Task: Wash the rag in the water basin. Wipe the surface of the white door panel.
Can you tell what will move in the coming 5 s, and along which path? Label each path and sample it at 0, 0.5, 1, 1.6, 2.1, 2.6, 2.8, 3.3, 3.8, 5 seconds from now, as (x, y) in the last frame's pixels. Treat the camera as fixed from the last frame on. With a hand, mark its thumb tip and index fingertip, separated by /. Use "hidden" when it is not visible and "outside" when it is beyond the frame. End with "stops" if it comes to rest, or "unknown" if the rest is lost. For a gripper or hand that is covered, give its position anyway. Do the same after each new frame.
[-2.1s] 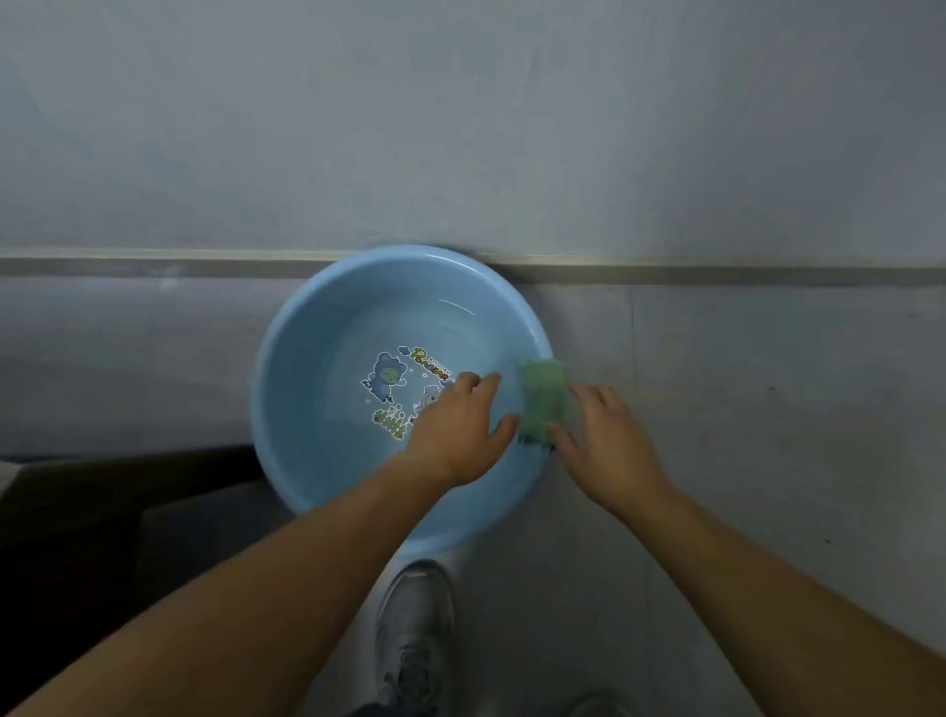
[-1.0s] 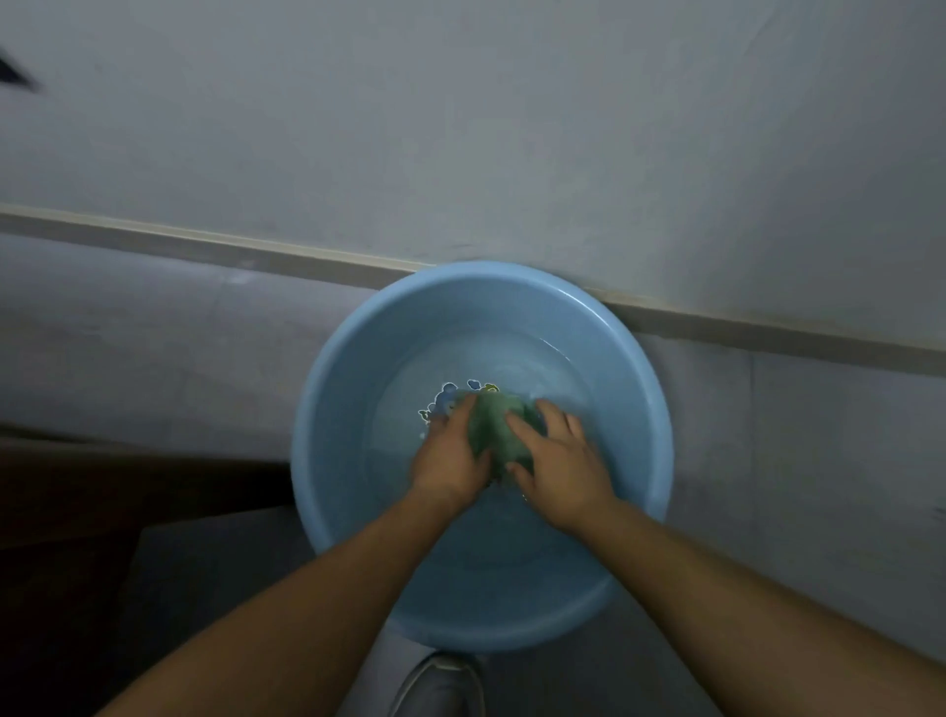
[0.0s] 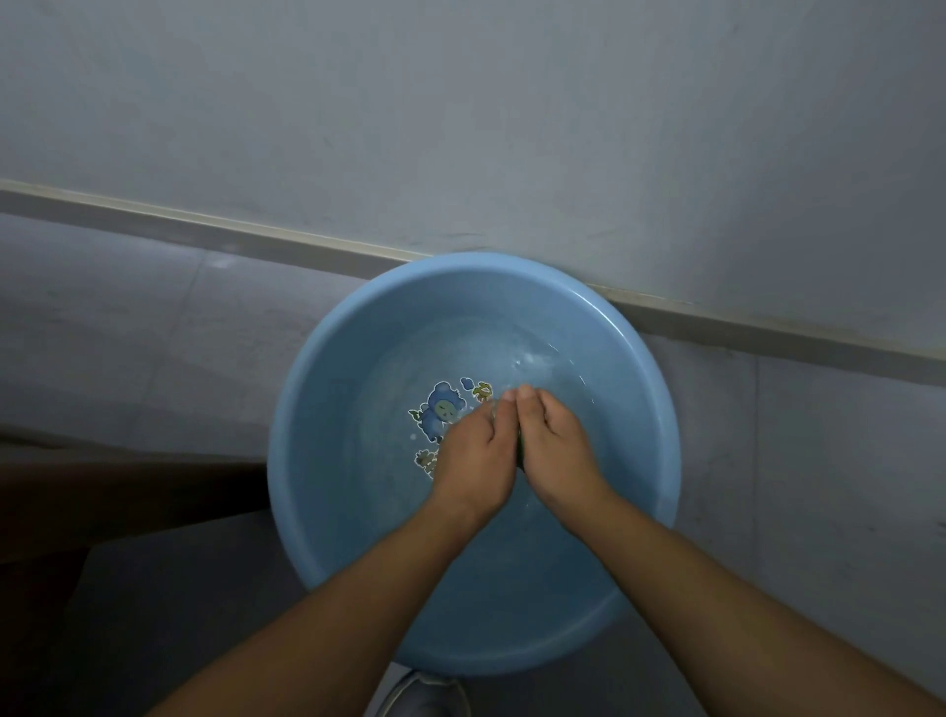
green rag: (519, 446) (518, 432) (543, 436) (544, 417) (527, 418) (536, 425) (533, 436) (533, 456) (602, 443) hidden
left hand: (508, 389)/(522, 437) (512, 409)/(504, 433) (538, 449)/(546, 440) (539, 434)/(531, 354) (538, 415)/(511, 416) (520, 377)/(533, 438) (518, 388)/(523, 451) (523, 403)/(528, 454) (603, 359)/(568, 415) unknown
right hand: (519, 389)/(502, 418) (522, 404)/(518, 412) (548, 401)/(549, 385) (547, 375)/(580, 350) (553, 410)/(537, 409) (539, 381)/(510, 417) (534, 403)/(516, 437) (534, 410)/(518, 451) (610, 407)/(597, 422) unknown

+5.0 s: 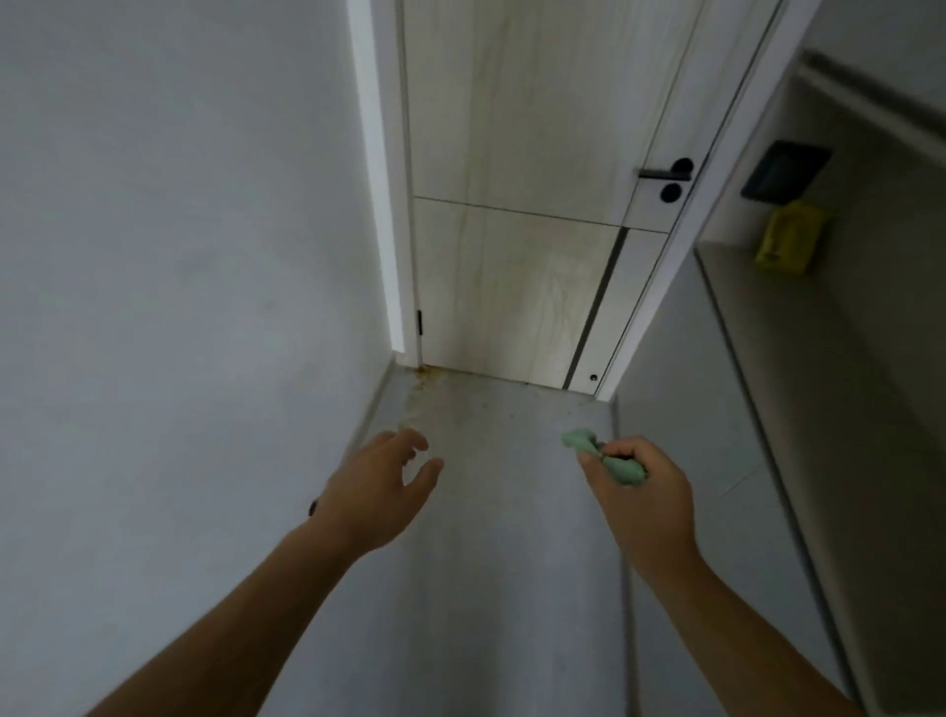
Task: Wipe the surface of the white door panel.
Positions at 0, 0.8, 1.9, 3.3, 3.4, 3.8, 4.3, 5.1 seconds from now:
green rag: (608, 458) (675, 208) (676, 168) (664, 182) (650, 183) (700, 121) outside outside
left hand: (439, 456)/(426, 443) (577, 201)/(570, 195) (643, 165)/(644, 170) (640, 173)/(634, 177) (641, 174)/(634, 178) (646, 142)/(644, 146) outside outside
right hand: (579, 459)/(598, 473) (662, 208)/(668, 213) (671, 182)/(674, 168) (671, 180)/(669, 175) (659, 180)/(652, 177) (705, 124)/(698, 121) outside outside

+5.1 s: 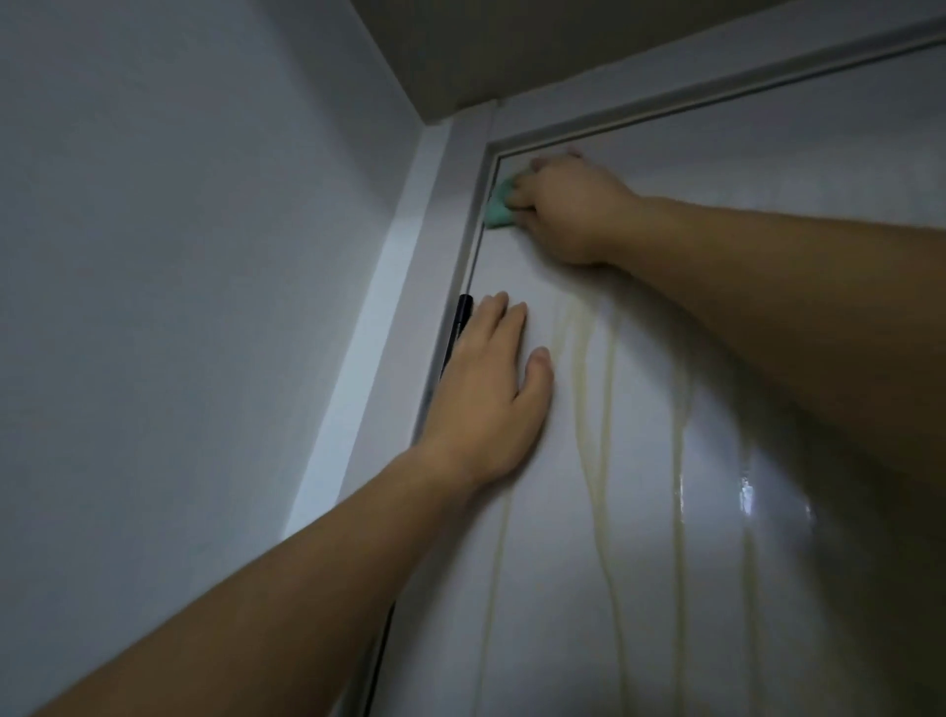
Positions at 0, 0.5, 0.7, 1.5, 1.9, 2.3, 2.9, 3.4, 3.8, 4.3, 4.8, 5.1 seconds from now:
green rag: (504, 204) (493, 212) (495, 182) (484, 211) (490, 229) (529, 229) (599, 180) (596, 221) (670, 170) (741, 119) (774, 180) (841, 118)
left hand: (540, 346)/(518, 297) (542, 352)/(520, 295) (539, 350)/(520, 296) (540, 356)/(520, 297) (541, 358)/(519, 296) (548, 356)/(528, 293) (552, 353)/(538, 293) (564, 338)/(547, 291) (614, 293)/(599, 250) (655, 274)/(632, 226) (705, 276)/(681, 231) (784, 270)/(754, 221)
right hand: (514, 214)/(520, 220) (512, 229)/(496, 199) (493, 203)/(495, 171) (490, 238)/(484, 196) (505, 258)/(487, 218) (545, 264)/(522, 215) (597, 223)/(591, 169) (610, 263)/(590, 207) (680, 211)/(667, 155) (730, 166)/(730, 105) (785, 243)/(759, 164) (828, 181)/(825, 109)

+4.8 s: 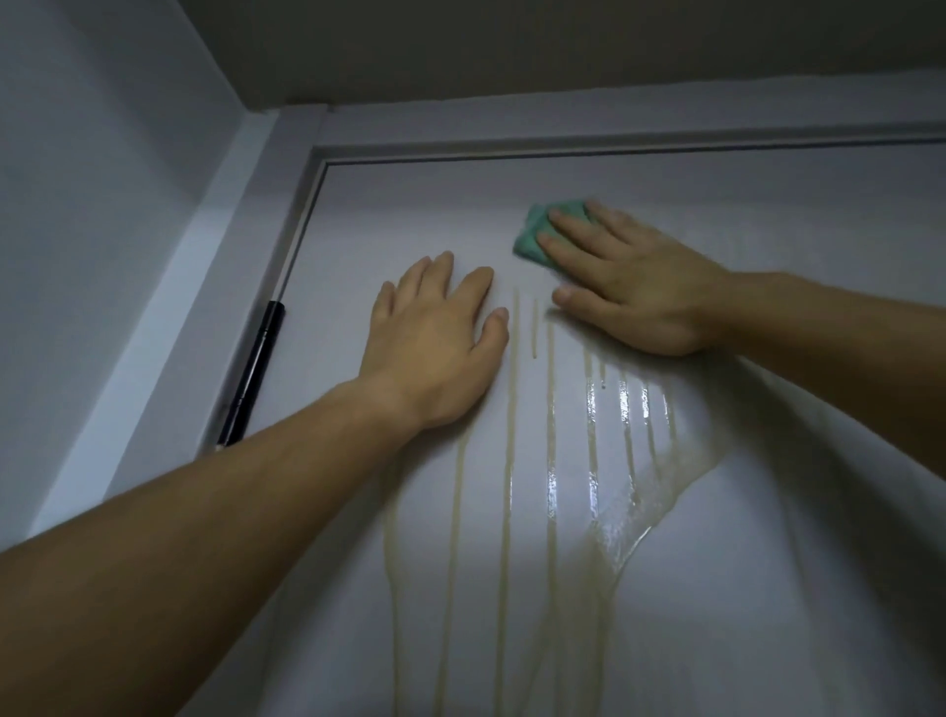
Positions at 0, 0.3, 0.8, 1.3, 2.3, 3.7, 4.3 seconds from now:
green rag: (547, 234) (593, 193) (611, 228) (632, 184) (753, 169) (923, 235) outside
left hand: (495, 306)/(482, 264) (549, 308)/(536, 264) (585, 311)/(568, 257) (596, 314)/(580, 261) (708, 303)/(684, 250) (865, 303)/(805, 242) outside/(906, 250)
right hand: (550, 286)/(540, 218) (582, 241)/(587, 183) (621, 276)/(600, 212) (615, 223)/(622, 168) (743, 207)/(732, 159) outside/(889, 216) outside

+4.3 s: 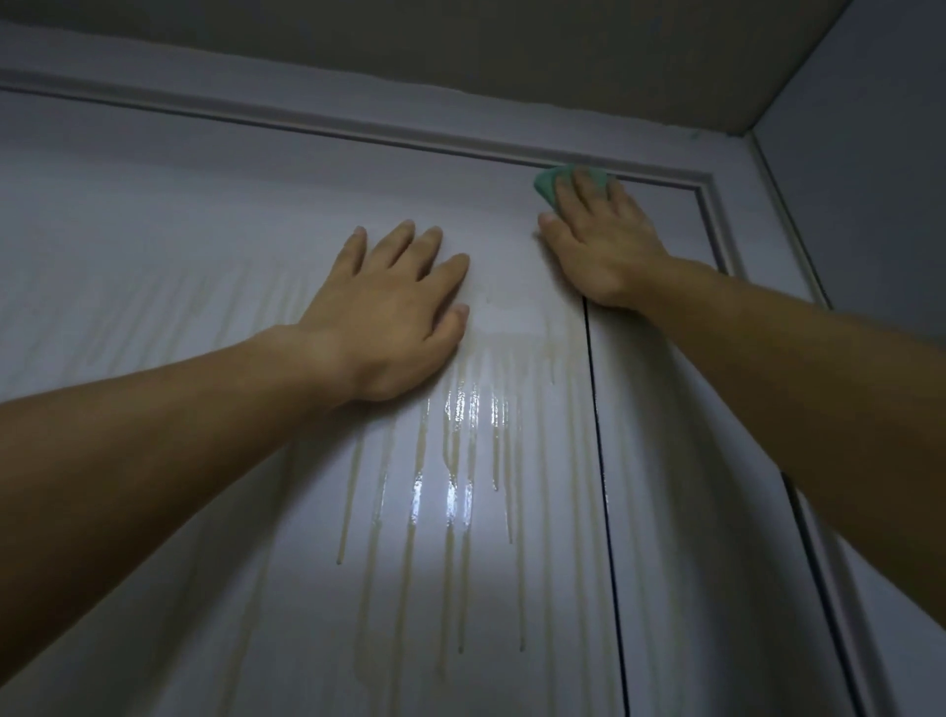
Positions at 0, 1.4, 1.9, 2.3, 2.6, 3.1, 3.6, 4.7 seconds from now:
green rag: (568, 188) (618, 284) (647, 252) (670, 293) (678, 321) (573, 274) (471, 349) (572, 389)
left hand: (459, 301)/(457, 248) (517, 302)/(508, 257) (523, 318)/(518, 268) (543, 326)/(533, 284) (535, 348)/(529, 288) (436, 357)/(436, 295) (424, 362)/(434, 294) (442, 406)/(446, 337)
right hand: (542, 210)/(560, 173) (611, 323)/(615, 260) (618, 279)/(637, 230) (639, 328)/(661, 270) (648, 360)/(670, 297) (540, 319)/(562, 257) (468, 428)/(464, 336) (549, 460)/(566, 366)

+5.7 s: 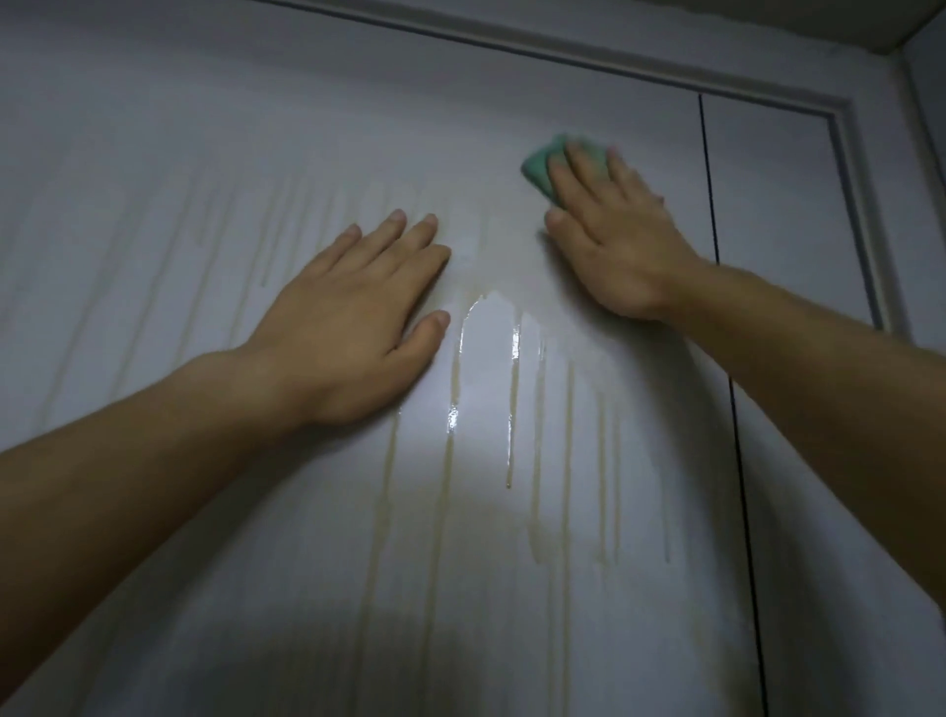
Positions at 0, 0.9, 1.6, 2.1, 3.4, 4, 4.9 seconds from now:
green rag: (563, 169) (512, 171) (386, 181) (378, 137) (220, 128) outside outside
left hand: (440, 308)/(440, 237) (363, 306)/(365, 227) (237, 318)/(242, 235) (196, 311)/(219, 230) (32, 334)/(58, 250) outside outside
right hand: (547, 209)/(557, 152) (490, 224)/(503, 159) (386, 235)/(384, 166) (361, 187)/(379, 123) (193, 184)/(223, 122) outside outside

